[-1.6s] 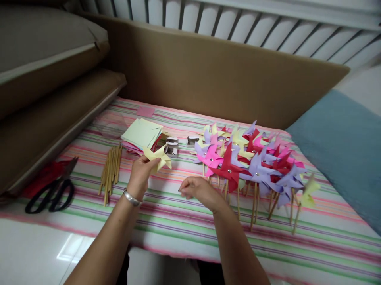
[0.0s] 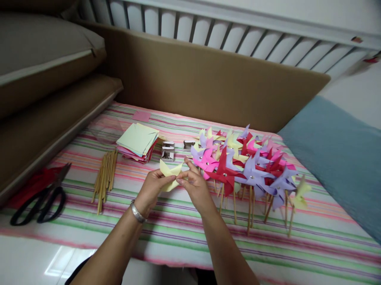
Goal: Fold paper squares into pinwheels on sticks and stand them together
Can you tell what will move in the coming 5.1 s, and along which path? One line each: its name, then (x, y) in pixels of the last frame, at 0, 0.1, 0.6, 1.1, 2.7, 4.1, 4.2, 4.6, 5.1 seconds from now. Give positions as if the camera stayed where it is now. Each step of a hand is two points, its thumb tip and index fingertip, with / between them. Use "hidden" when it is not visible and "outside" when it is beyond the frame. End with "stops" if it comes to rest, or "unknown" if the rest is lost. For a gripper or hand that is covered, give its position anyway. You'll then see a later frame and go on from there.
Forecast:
yellow paper pinwheel: (171, 174) (171, 174) (171, 175) (171, 176) (172, 177) (106, 206) (88, 177) (91, 156) (169, 185)
wooden stick: hidden hidden hidden hidden hidden hidden hidden (148, 193) (175, 169)
left hand: (178, 176)/(178, 172) (178, 176)/(178, 172) (178, 177)/(178, 173) (177, 178)/(178, 174) (177, 178)/(177, 173) (93, 221)/(107, 202) (87, 185)/(94, 175) (93, 163)/(99, 152) (166, 187)/(165, 187)

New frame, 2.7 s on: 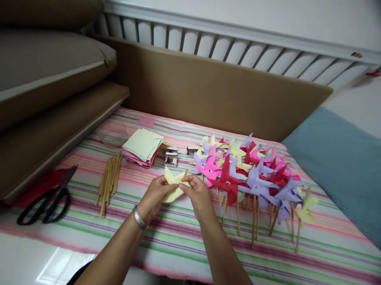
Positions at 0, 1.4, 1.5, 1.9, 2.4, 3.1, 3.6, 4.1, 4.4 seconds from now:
yellow paper pinwheel: (175, 183) (118, 208) (100, 180) (102, 160) (173, 191) (184, 186) (181, 187) stops
wooden stick: hidden hidden hidden (150, 198) (179, 175) (184, 174) (178, 176) stops
left hand: (181, 185)/(180, 179) (106, 222)/(118, 205) (99, 188)/(105, 178) (104, 166)/(109, 156) (170, 192)/(169, 193) (181, 183)/(182, 184) (177, 183)/(179, 182) (173, 183)/(176, 181) (173, 183)/(177, 181)

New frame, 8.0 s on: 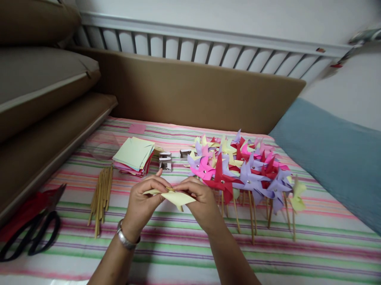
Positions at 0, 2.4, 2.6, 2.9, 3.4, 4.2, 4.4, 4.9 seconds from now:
yellow paper pinwheel: (174, 197) (298, 192) stops
wooden stick: (173, 190) (303, 226) (303, 226) hidden hidden hidden hidden hidden
left hand: (171, 192)/(168, 194) (162, 232)/(163, 221) (163, 234)/(165, 224) (162, 237)/(166, 228) (112, 209)/(114, 200) (142, 161)/(136, 151) (140, 160)/(136, 152) (135, 155)/(133, 158)

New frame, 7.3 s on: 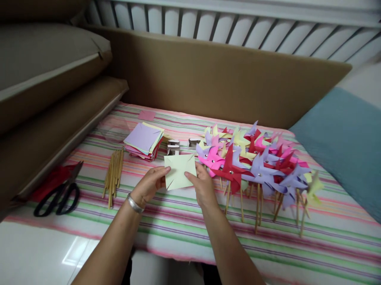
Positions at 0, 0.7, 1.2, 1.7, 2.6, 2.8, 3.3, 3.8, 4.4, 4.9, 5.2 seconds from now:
pale green paper square: (180, 171) (163, 163) (165, 163) (174, 158) (168, 164) (170, 163) (176, 167) (178, 168) (182, 180) (183, 176) (181, 170)
left hand: (171, 168)/(176, 170) (165, 164)/(163, 157) (168, 164)/(165, 156) (172, 165)/(174, 163) (166, 164)/(167, 162) (167, 164)/(168, 163) (178, 171)/(175, 169) (181, 173)/(179, 170) (179, 183)/(179, 174) (179, 173)/(176, 164) (182, 174)/(181, 172)
right hand: (185, 172)/(188, 160) (173, 181)/(165, 177) (176, 178)/(171, 174) (184, 170)/(182, 170) (176, 178)/(171, 177) (177, 178)/(173, 178) (180, 176)/(179, 177) (181, 174)/(181, 177) (183, 179)/(184, 162) (186, 175)/(191, 159) (183, 171)/(192, 160)

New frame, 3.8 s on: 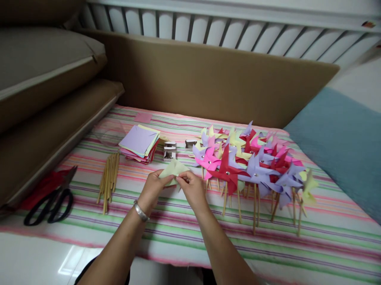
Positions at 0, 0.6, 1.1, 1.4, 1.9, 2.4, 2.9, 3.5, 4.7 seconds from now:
pale green paper square: (174, 170) (178, 182) (179, 178) (177, 173) (163, 169) (160, 169) (164, 168) (171, 171) (181, 187)
left hand: (177, 176)/(175, 173) (175, 186)/(176, 176) (175, 175)/(172, 167) (178, 177)/(177, 175) (164, 169)/(163, 168) (160, 169)/(158, 167) (164, 172)/(163, 171) (174, 179)/(173, 177) (176, 185)/(175, 178)
right hand: (177, 177)/(177, 179) (179, 182)/(181, 164) (182, 177)/(188, 161) (179, 174)/(189, 162) (178, 175)/(181, 163) (172, 183)/(166, 182) (171, 183)/(167, 183) (174, 180)/(173, 182) (179, 186)/(181, 165)

